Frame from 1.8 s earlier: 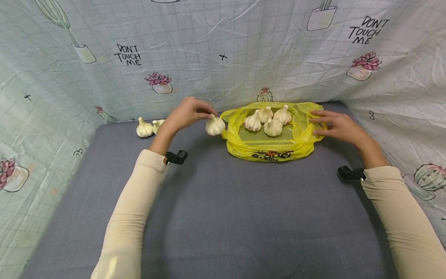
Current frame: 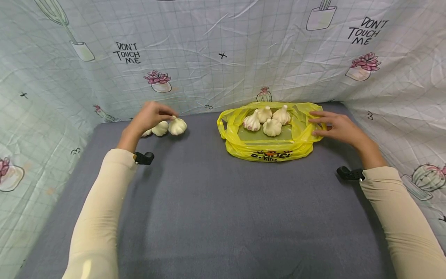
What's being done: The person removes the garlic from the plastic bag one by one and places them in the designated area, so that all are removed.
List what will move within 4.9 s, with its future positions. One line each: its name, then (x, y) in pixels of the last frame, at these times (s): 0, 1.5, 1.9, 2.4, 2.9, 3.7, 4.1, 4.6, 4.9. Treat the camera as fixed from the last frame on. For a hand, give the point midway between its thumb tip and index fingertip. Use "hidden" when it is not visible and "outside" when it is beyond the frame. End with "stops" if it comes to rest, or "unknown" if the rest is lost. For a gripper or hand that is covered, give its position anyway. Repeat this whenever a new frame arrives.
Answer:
left hand: (175, 117) (173, 115) (173, 115) (173, 116) (173, 115) (188, 112) (204, 114) (222, 118) (231, 119)

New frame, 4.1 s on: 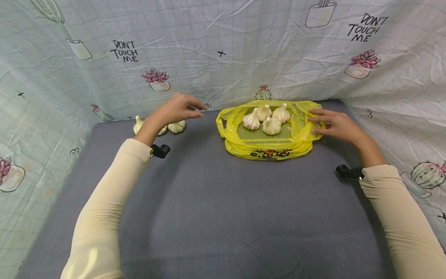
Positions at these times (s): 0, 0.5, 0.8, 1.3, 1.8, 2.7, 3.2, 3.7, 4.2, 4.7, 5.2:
left hand: (203, 113) (221, 117) (230, 118) (245, 118) (255, 116) (269, 118) (272, 120) (275, 121) (276, 124) (277, 122) (272, 119)

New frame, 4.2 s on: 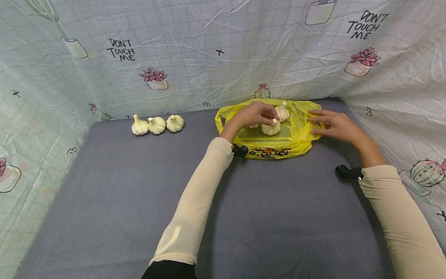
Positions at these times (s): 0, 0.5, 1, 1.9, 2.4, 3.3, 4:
white garlic bulb: (271, 127) (271, 129) (267, 127) (242, 128) (235, 129) (224, 131) (211, 130)
left hand: (276, 123) (276, 121) (272, 118) (247, 119) (239, 121) (227, 121) (215, 121)

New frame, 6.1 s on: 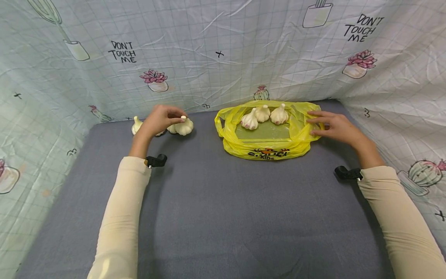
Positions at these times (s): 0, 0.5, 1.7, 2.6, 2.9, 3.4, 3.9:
white garlic bulb: (184, 126) (179, 132) (172, 137) stops
left hand: (184, 119) (179, 124) (171, 128) (175, 124) (183, 122) (204, 122) (225, 119)

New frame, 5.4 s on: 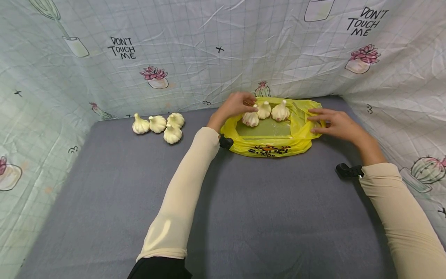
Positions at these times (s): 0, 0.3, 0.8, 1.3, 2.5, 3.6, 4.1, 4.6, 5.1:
purple-streaked garlic bulb: (251, 119) (251, 119) (249, 119) (241, 115) (207, 121) (185, 135) (174, 138) (155, 138) (147, 137)
left hand: (257, 105) (257, 108) (255, 108) (247, 104) (210, 111) (189, 125) (177, 128) (157, 128) (146, 127)

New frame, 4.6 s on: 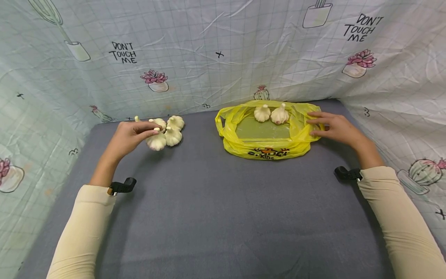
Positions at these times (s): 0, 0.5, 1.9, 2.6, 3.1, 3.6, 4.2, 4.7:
left hand: (157, 130) (147, 129) (149, 129) (153, 128) (153, 128) (163, 116) (208, 113) (239, 113)

